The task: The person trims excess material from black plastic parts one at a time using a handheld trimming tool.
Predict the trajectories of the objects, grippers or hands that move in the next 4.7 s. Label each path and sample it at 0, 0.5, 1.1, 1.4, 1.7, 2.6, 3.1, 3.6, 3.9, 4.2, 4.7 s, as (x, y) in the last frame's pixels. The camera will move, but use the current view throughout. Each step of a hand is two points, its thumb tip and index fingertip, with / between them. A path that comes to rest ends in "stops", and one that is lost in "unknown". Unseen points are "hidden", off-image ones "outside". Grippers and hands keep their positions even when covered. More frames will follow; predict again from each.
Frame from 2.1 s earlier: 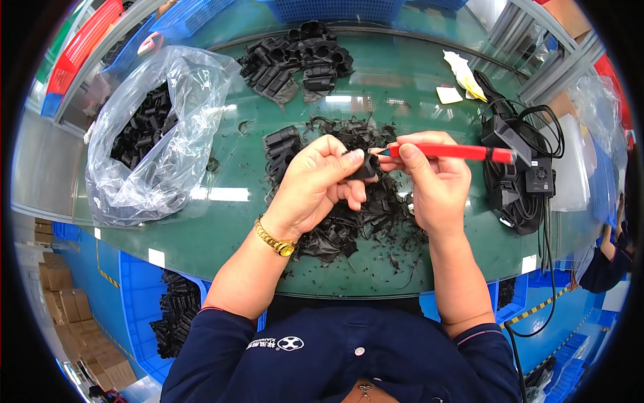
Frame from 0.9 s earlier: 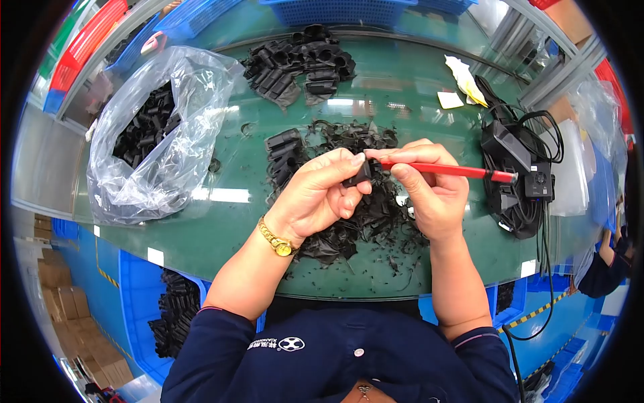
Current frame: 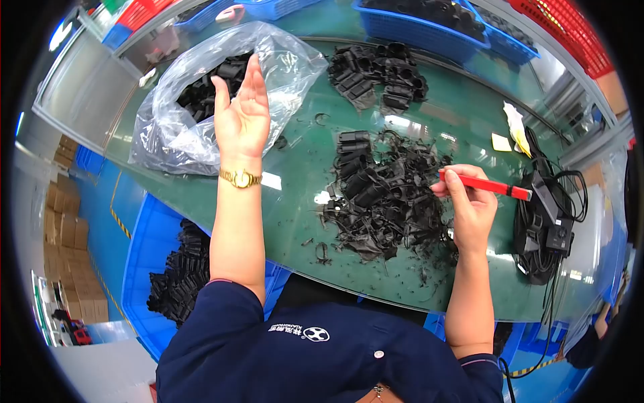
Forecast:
red utility knife: (485, 185) (480, 182) (496, 198) (486, 204) (491, 179) (503, 189) (482, 217) (486, 201) (492, 196) (459, 221) (475, 184)
black molded parts joined by flash: (354, 158) (364, 172) (416, 172) (420, 179) (424, 182) (413, 163) (422, 179) (423, 184) (422, 182) (421, 186) (406, 176)
black plastic sleeve: hidden hidden (435, 162) (436, 167) (434, 179) (419, 150) (431, 169) (430, 176) (429, 173) (425, 170) (417, 165)
left hand: (224, 74)/(259, 61) (370, 187)/(375, 171) (423, 160)/(421, 154) (427, 174)/(422, 168) (423, 179)/(412, 177) (402, 149)/(401, 139) (418, 174)/(421, 166) (412, 174)/(419, 165) (413, 171)/(419, 163) (411, 176)/(417, 168) (403, 151)/(403, 152)
right hand: (451, 174)/(450, 169) (448, 174)/(446, 169) (466, 178)/(467, 167) (450, 177)/(454, 170) (468, 169)/(465, 161) (471, 178)/(472, 167) (441, 184)/(449, 175) (447, 183)/(452, 172) (454, 181)/(456, 171) (437, 182)/(443, 172) (437, 187)/(433, 184)

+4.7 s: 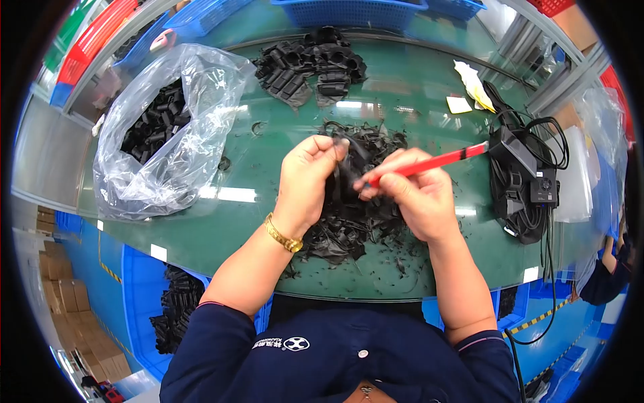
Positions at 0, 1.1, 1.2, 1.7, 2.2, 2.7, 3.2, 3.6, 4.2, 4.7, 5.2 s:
red utility knife: (428, 164) (445, 148) (464, 144) (448, 148) (458, 161) (448, 197) (457, 164) (453, 174) (431, 205) (456, 179) (431, 205)
black molded parts joined by flash: (344, 175) (339, 183) (312, 176) (293, 159) stops
black plastic sleeve: (356, 157) (370, 161) (392, 149) (387, 140) (366, 157) (371, 165) (369, 165) (365, 171) (367, 171) (372, 174) (364, 172)
left hand: (339, 145)/(341, 146) (336, 154)/(339, 153) (314, 144)/(316, 144) (371, 157)/(358, 134) (351, 143)/(354, 149) (355, 147)/(357, 161) (371, 170)/(367, 154) (370, 184)/(369, 168) (369, 186)/(372, 170) (370, 180)/(375, 161) (375, 181)/(373, 166)
right hand: (382, 178)/(377, 176) (408, 153)/(404, 147) (427, 144)/(423, 139) (433, 141)/(420, 136) (420, 157)/(415, 147) (393, 177)/(396, 165) (421, 158)/(417, 148) (403, 172)/(402, 160) (393, 172)/(395, 159) (405, 173)/(403, 163) (382, 183)/(386, 172)

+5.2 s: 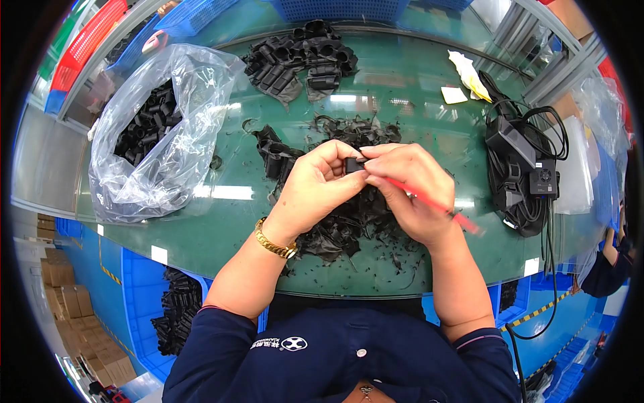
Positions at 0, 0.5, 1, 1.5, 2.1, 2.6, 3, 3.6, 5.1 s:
red utility knife: (425, 199) (468, 152) (445, 169) (432, 190) (441, 173) (417, 207) (456, 161) (447, 137) (401, 130)
black plastic sleeve: (354, 166) (361, 164) (358, 168) (361, 176) (358, 169) (352, 170) (363, 181) (366, 166) (371, 154)
left hand: (365, 176)/(364, 160) (369, 171)/(364, 157) (369, 176)/(361, 159) (370, 182)/(364, 170) (369, 176)/(361, 165) (363, 178)/(359, 169) (375, 187)/(364, 178) (365, 171)/(357, 160) (343, 145)/(346, 136)
right hand: (373, 178)/(375, 166) (422, 141)/(422, 130) (386, 169)/(385, 160) (391, 163)/(391, 149) (386, 173)/(386, 163) (372, 183)/(370, 173) (404, 149)/(404, 138) (406, 148)/(399, 146) (377, 163)/(377, 171)

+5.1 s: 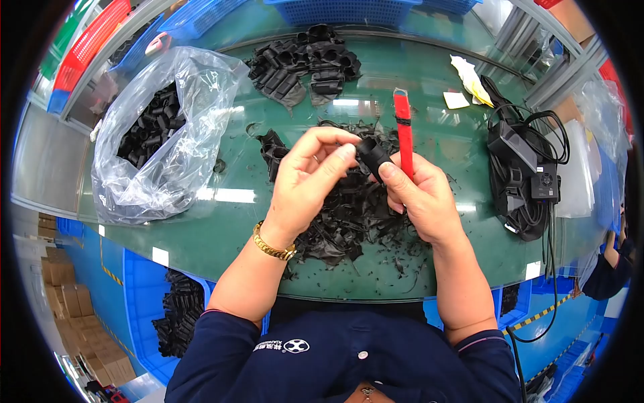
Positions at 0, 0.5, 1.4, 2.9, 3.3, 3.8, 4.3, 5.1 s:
red utility knife: (404, 136) (448, 131) (442, 180) (428, 199) (456, 171) (444, 176) (441, 183) (446, 163)
black plastic sleeve: (374, 159) (359, 163) (359, 169) (358, 171) (364, 173) (363, 175) (373, 172) (355, 167)
left hand: (347, 151)/(351, 142) (353, 158)/(356, 149) (366, 180)/(364, 160) (364, 178)/(363, 161) (363, 173)/(366, 158) (362, 175)/(367, 161) (366, 179)/(370, 162) (374, 179)/(367, 146)
right hand: (381, 168)/(381, 177) (422, 146)/(395, 146) (393, 177)/(394, 165) (382, 180)/(382, 169) (409, 154)/(412, 143) (392, 171)/(392, 160) (401, 158)/(403, 149) (403, 162)/(402, 152)

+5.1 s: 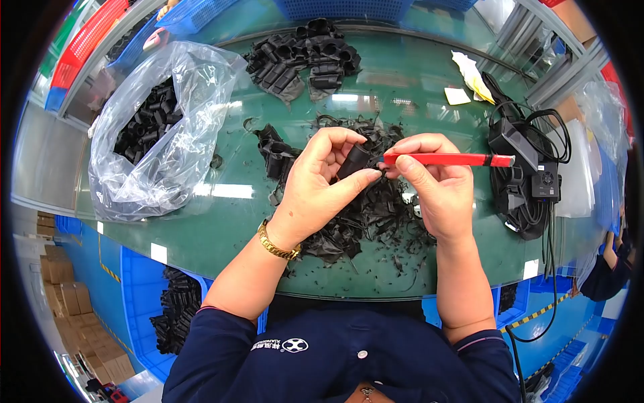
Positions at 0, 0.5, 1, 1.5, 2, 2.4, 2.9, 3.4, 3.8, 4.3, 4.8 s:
red utility knife: (448, 159) (447, 155) (441, 180) (441, 191) (446, 158) (447, 167) (472, 147) (421, 132) (407, 147) (394, 172) (430, 132)
black plastic sleeve: (354, 162) (361, 173) (359, 171) (360, 170) (361, 171) (363, 171) (368, 167) (363, 163) (369, 169) (331, 160) hidden
left hand: (374, 175)/(366, 141) (382, 188)/(376, 158) (365, 173)/(364, 156) (373, 180)/(368, 141) (377, 184)/(367, 138) (378, 184)/(370, 140) (376, 181)/(377, 140) (356, 156)/(359, 149) (355, 151)/(361, 163) (304, 142)/(308, 152) (221, 130)/(226, 118)
right hand: (404, 158)/(403, 148) (405, 158)/(404, 149) (387, 174)/(390, 165) (401, 157)/(405, 147) (401, 162)/(399, 153) (394, 164)/(394, 153) (428, 139)/(431, 132) (401, 153)/(389, 157) (385, 167)/(380, 172) (368, 184)/(367, 192) (404, 147)/(399, 166)

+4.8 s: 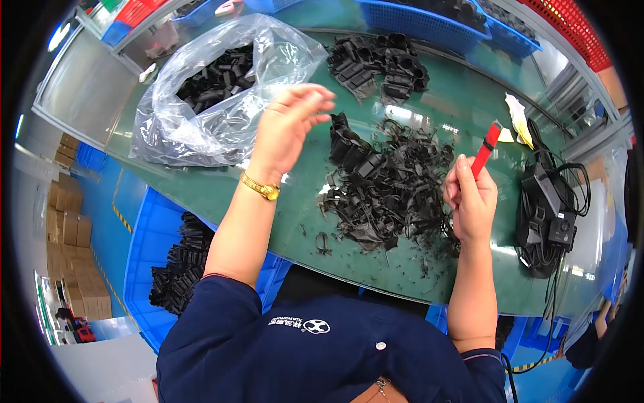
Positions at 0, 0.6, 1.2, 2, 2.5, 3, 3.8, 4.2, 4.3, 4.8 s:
red utility knife: (484, 153) (495, 175) (477, 192) (443, 192) (483, 149) (469, 167) (478, 147) (468, 155) (491, 149) (503, 183)
black molded parts joined by flash: (350, 146) (383, 140) (413, 167) (393, 178) hidden hidden hidden hidden hidden hidden
black plastic sleeve: hidden hidden (425, 146) (407, 130) (435, 154) (435, 168) (453, 153) (430, 153) (426, 150) (422, 149)
left hand: (313, 101)/(318, 94) (400, 127)/(393, 122) (422, 159)/(422, 153) (397, 122)/(402, 135) (412, 157)/(422, 154) (423, 154)/(422, 165) (422, 164)/(426, 141) (422, 147)/(423, 140) (417, 141)/(420, 140) (412, 133)/(408, 153)
right hand: (461, 160)/(454, 175) (484, 163)/(462, 161) (445, 171)/(452, 160) (412, 201)/(408, 197) (461, 163)/(451, 158) (444, 176)/(450, 184) (462, 161)/(450, 157) (446, 174)/(440, 168) (470, 163)/(453, 162) (468, 176)/(476, 162)

